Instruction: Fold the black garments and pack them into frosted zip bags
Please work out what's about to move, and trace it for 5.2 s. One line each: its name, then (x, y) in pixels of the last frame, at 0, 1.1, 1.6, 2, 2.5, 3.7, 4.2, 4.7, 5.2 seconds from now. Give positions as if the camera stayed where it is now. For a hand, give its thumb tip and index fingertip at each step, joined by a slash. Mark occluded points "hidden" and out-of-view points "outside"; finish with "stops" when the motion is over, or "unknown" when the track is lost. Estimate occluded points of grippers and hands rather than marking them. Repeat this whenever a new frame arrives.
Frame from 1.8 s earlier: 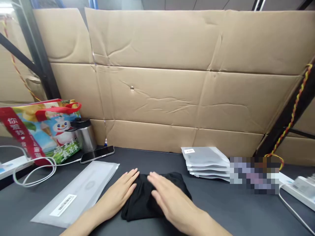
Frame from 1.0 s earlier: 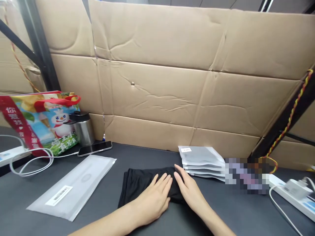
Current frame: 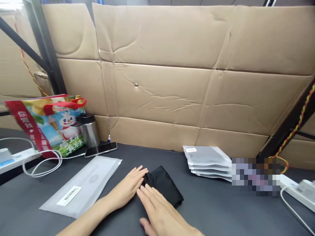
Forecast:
black garment: (161, 186) (170, 186) (176, 173) (161, 199) (161, 200) (158, 199) (157, 190) (158, 183) (164, 170)
frosted zip bag with barcode label: (85, 185) (110, 182) (138, 175) (156, 173) (156, 173) (153, 171) (153, 168) (155, 165) (160, 167)
left hand: (142, 180)/(149, 171) (124, 184)/(123, 188) (147, 184)/(154, 178) (163, 183)/(169, 185) (162, 177)/(167, 177) (163, 177)/(168, 178) (162, 175)/(168, 172) (162, 172)/(167, 171) (169, 171)/(173, 174)
right hand: (148, 212)/(140, 186) (165, 198)/(162, 181) (182, 180)/(175, 170) (172, 205)/(160, 199) (164, 218)/(157, 201) (168, 197)/(162, 187) (168, 185)/(163, 174) (168, 178)/(165, 168) (171, 173)/(167, 165)

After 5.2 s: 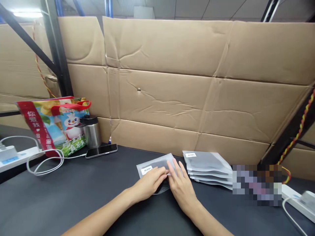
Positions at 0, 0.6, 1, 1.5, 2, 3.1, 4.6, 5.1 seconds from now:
frosted zip bag with barcode label: (158, 170) (160, 175) (160, 175) (161, 174) (160, 175) (160, 173) (201, 155) (201, 158)
left hand: (168, 176)/(172, 179) (160, 189)/(163, 171) (154, 193)/(164, 178) (167, 194)/(171, 181) (180, 191)/(182, 188) (152, 179)/(157, 168) (190, 149)/(194, 153) unknown
right hand: (170, 178)/(166, 169) (172, 185)/(167, 178) (181, 186)/(169, 177) (187, 191)/(179, 180) (188, 189)/(180, 184) (166, 186)/(161, 172) unknown

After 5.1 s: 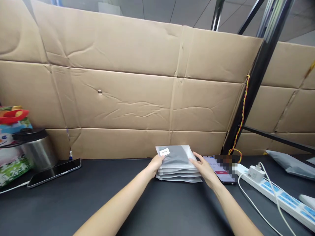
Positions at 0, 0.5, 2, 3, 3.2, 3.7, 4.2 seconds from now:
right hand: (191, 158)/(192, 153) (195, 157)/(197, 151) (150, 199)/(147, 186) stops

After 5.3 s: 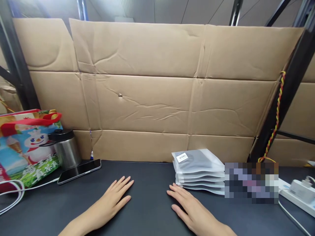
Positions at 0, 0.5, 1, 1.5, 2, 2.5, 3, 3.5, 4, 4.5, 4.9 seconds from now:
frosted zip bag with barcode label: (196, 161) (196, 161) (196, 161) (196, 161) (196, 161) (196, 161) (198, 162) (153, 184) (145, 190) (135, 193) (134, 196)

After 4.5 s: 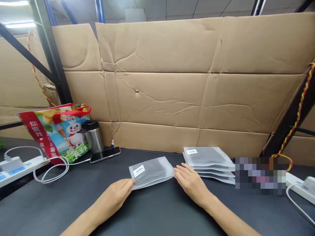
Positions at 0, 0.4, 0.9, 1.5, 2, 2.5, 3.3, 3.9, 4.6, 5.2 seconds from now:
black garment: hidden hidden (159, 176) (163, 185) (168, 194) (161, 199) (171, 187) (162, 185) (170, 185) (169, 185)
frosted zip bag with barcode label: (153, 172) (153, 173) (154, 172) (151, 176) (132, 177) (98, 186) (96, 189) stops
left hand: (131, 188)/(134, 190) (147, 194)/(146, 186) (153, 170)/(155, 174) (152, 166)/(156, 159) (141, 177)/(142, 164) (128, 187)/(134, 172) (147, 211)/(159, 202) (146, 198)/(156, 183) (139, 172)/(144, 165) (137, 163)/(136, 164)
right hand: (180, 175)/(174, 176) (173, 183)/(169, 181) (170, 186)/(168, 185) (160, 176)/(156, 174) (167, 226)/(164, 200) (163, 184)/(157, 182) (197, 170)/(193, 163) (169, 196)/(165, 182) (200, 170)/(194, 164) (195, 168)/(190, 166)

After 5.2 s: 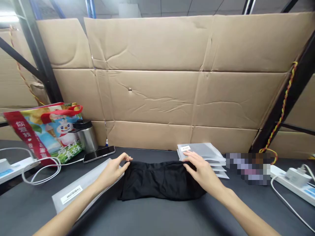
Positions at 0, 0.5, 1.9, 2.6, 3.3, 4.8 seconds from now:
black garment: (160, 180) (158, 197) stops
frosted zip bag with garment inside: (201, 152) (201, 152) (195, 150) (161, 157) (156, 156) (159, 164)
left hand: (130, 161)/(129, 163) (111, 207)/(121, 200) (142, 178)/(147, 166) (143, 164)/(145, 168) (140, 163)/(139, 168) (150, 160)/(154, 157)
right hand: (186, 164)/(182, 163) (214, 216)/(204, 201) (193, 155)/(188, 152) (147, 164)/(143, 165) (175, 155)/(173, 159) (160, 167)/(157, 165)

